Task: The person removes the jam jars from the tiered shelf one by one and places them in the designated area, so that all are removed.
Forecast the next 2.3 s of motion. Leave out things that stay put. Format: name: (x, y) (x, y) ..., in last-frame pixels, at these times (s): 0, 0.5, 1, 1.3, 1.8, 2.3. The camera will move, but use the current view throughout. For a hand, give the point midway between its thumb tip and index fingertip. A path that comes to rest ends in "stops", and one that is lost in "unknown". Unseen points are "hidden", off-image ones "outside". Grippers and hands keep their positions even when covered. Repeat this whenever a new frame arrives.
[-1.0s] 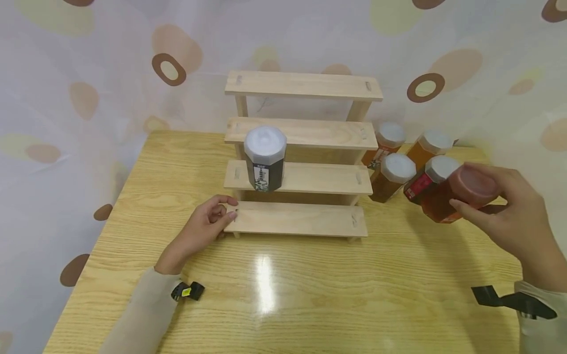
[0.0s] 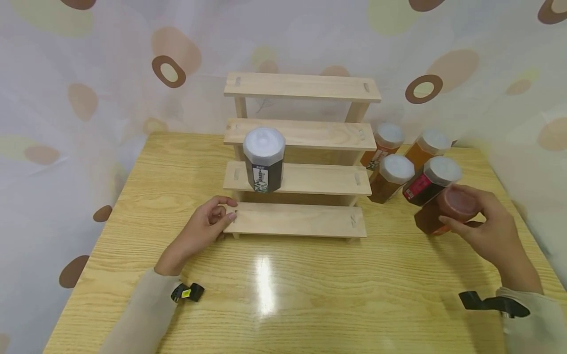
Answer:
right hand: (448, 204) (451, 207) (456, 199) (461, 187) (434, 172) (384, 158)

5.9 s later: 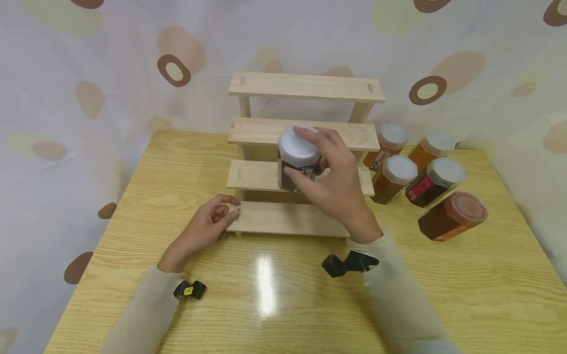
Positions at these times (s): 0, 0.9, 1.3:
dark jam jar with black-and-white label: (299, 158) (348, 166) (377, 170)
right hand: (296, 152) (350, 159) (379, 164)

